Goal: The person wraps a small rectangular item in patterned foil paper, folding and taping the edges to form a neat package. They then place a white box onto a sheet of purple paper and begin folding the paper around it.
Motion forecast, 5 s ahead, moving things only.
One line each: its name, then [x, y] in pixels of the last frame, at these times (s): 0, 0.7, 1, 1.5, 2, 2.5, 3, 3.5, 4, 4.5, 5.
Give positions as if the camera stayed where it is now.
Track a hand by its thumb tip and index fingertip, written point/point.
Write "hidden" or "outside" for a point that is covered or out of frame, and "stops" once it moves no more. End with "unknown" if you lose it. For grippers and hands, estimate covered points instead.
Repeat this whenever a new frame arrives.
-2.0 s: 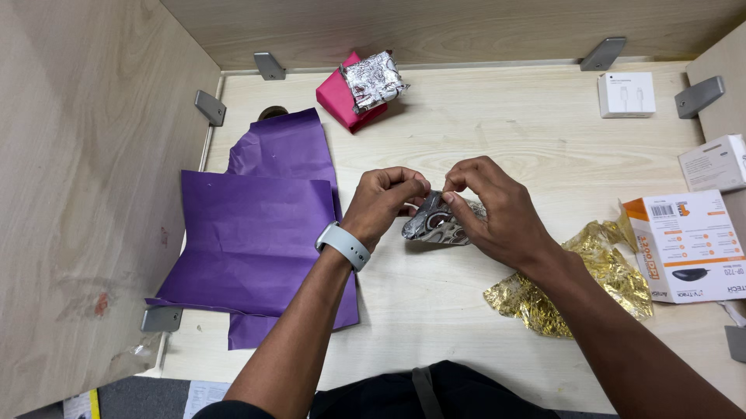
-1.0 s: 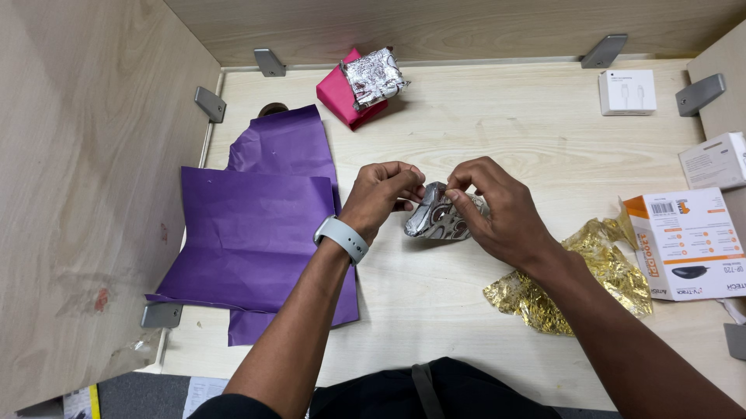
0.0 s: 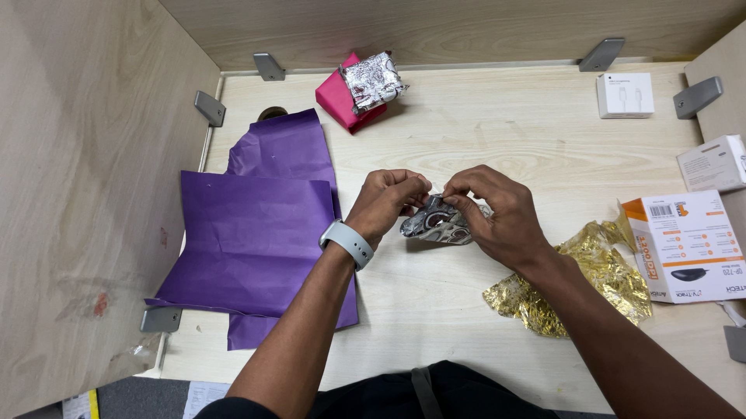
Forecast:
small package in heart-patterned silver foil: [442, 221] [442, 223] [443, 224] [446, 218] [449, 218] [450, 216] [451, 215] [449, 208] [440, 214] [441, 220] [449, 228]
left hand: [426, 184]/[431, 195] [427, 183]/[432, 194] [427, 184]/[431, 196] [414, 176]/[416, 182] [402, 196]/[398, 192] [408, 216]/[401, 208] [398, 208]/[401, 198] [438, 201]/[428, 174] [433, 199]/[428, 183] [441, 202]/[433, 184] [437, 176]/[440, 191]
right hand: [448, 201]/[445, 194] [454, 199]/[448, 195] [456, 200]/[449, 196] [463, 198]/[458, 192] [464, 199]/[459, 194] [464, 198]/[459, 192] [464, 195]/[462, 191] [476, 177]/[477, 175] [466, 196]/[475, 169] [471, 189]/[463, 184] [466, 191]/[458, 186]

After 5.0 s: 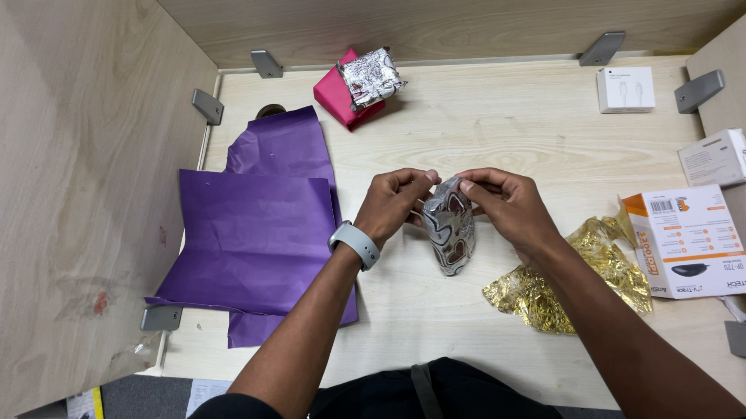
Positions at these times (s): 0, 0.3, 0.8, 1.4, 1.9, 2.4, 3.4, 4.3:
small package in heart-patterned silver foil: [449, 225] [452, 226] [458, 224] [467, 223] [470, 222] [467, 220] stops
left hand: [436, 173]/[439, 188] [439, 178]/[436, 189] [435, 180]/[440, 189] [437, 182]/[444, 191] [441, 182]/[449, 192] [442, 180]/[451, 193] [448, 183]/[448, 186] [448, 185]/[447, 191]
right hand: [465, 188]/[457, 183] [462, 186]/[452, 182] [459, 184]/[461, 166] [446, 200]/[456, 191] [461, 192]/[463, 193] [466, 187]/[468, 188] [457, 193]/[462, 187] [459, 191]/[460, 188]

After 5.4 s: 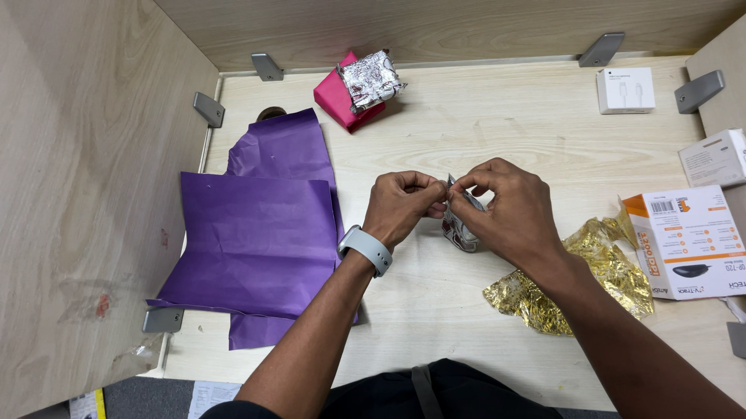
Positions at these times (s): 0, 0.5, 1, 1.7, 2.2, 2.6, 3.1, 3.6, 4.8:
small package in heart-patterned silver foil: [459, 222] [459, 223] [461, 222] [456, 221] [465, 211] [455, 210] [448, 211] stops
left hand: [442, 187]/[442, 192] [446, 186]/[448, 193] [448, 192]/[449, 194] [451, 189]/[451, 194] [437, 188]/[436, 194] [450, 165]/[441, 155] [442, 193]/[437, 186] [429, 183]/[435, 190] [430, 186]/[432, 194]
right hand: [453, 199]/[456, 193] [455, 198]/[458, 192] [459, 193]/[459, 194] [461, 191]/[461, 191] [476, 174]/[479, 179] [478, 171]/[466, 180] [472, 190]/[479, 182] [467, 192]/[457, 197] [466, 191]/[460, 195]

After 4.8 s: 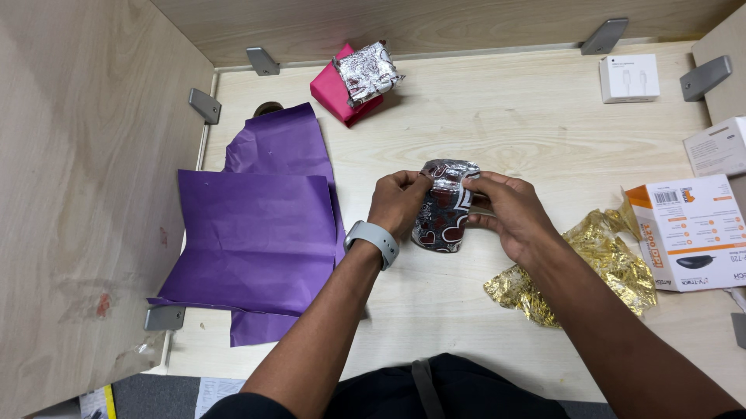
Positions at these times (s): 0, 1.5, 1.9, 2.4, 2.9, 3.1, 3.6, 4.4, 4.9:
left hand: [429, 178]/[431, 187] [445, 225]/[431, 190] [444, 226]/[428, 194] [445, 230]/[425, 194] [446, 236]/[427, 197] [445, 235]/[426, 194] [445, 232]/[428, 194] [433, 179]/[436, 179] [434, 175]/[436, 185]
right hand: [465, 182]/[459, 186] [470, 165]/[465, 172] [465, 169]/[460, 175] [451, 191]/[454, 169] [452, 196]/[454, 173] [452, 195]/[454, 174] [452, 195]/[452, 177] [454, 191]/[451, 179] [464, 175]/[458, 177]

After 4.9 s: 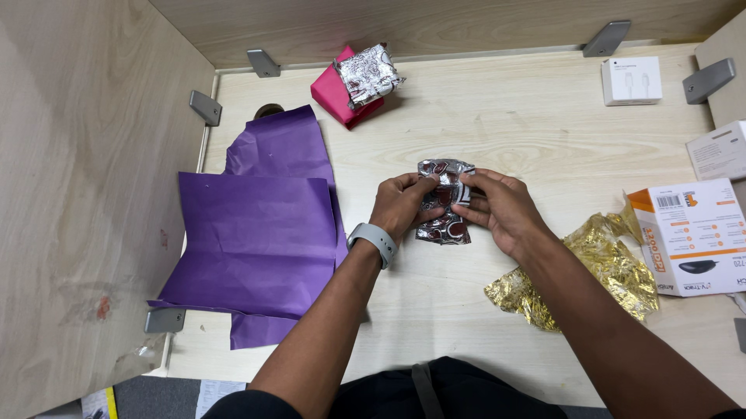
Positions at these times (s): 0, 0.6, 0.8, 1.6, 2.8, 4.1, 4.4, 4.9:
left hand: [435, 178]/[437, 188] [432, 177]/[439, 184] [433, 178]/[438, 185] [430, 180]/[427, 174] [416, 174]/[427, 178] [428, 174]/[427, 175] [434, 177]/[427, 173] [432, 179]/[438, 172]

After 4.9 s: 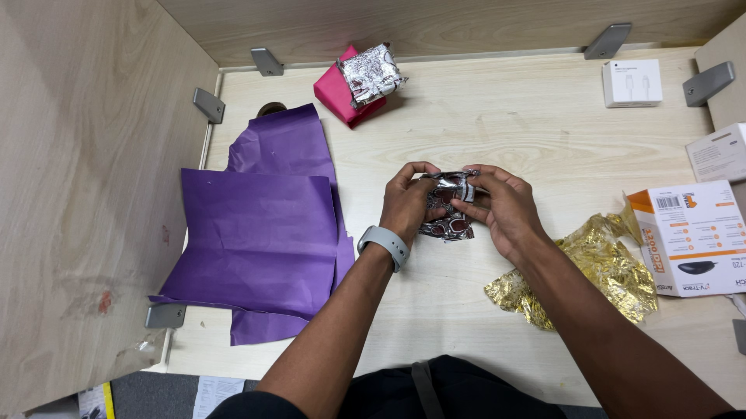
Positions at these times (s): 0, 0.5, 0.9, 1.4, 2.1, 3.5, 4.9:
left hand: [433, 181]/[440, 174] [434, 181]/[440, 179] [433, 173]/[440, 177] [435, 177]/[439, 178] [433, 182]/[438, 171] [432, 201]/[440, 177] [434, 198]/[437, 178]
right hand: [474, 180]/[462, 176] [480, 181]/[466, 177] [479, 186]/[467, 179] [475, 176]/[467, 175] [472, 178]/[465, 169] [457, 176]/[460, 167] [450, 194]/[447, 183]

